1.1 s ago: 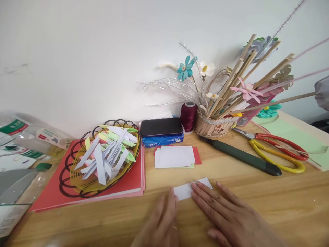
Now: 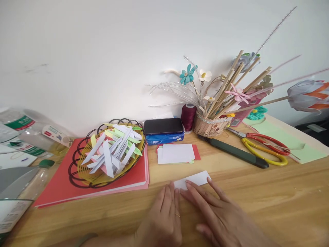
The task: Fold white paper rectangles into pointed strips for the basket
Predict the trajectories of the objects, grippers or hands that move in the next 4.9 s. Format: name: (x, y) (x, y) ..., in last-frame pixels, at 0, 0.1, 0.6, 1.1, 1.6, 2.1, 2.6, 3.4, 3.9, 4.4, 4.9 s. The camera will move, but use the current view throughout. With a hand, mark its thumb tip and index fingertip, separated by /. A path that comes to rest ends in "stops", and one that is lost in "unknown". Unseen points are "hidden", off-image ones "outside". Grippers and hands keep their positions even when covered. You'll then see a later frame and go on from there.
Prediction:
white paper rectangle: (191, 181) (192, 182) (193, 182) (180, 173) (189, 193) (196, 180) (200, 179) (191, 175) (190, 175) stops
left hand: (175, 212)/(180, 194) (174, 212)/(179, 193) (175, 207)/(179, 191) (181, 201)/(190, 185) (183, 200)/(188, 187) (184, 203)/(186, 196) (182, 203)/(188, 194) (181, 199)/(185, 194) (183, 202)/(187, 195) (184, 205)/(188, 196) (182, 200)/(186, 192)
right hand: (197, 226)/(183, 191) (205, 215)/(192, 187) (207, 187)/(202, 172) (199, 186)/(192, 184) (200, 199)/(186, 197) (200, 206)/(192, 203) (197, 195)/(191, 197) (197, 188)/(195, 194) (196, 186)/(197, 194) (196, 185)/(199, 194) (195, 181)/(200, 188)

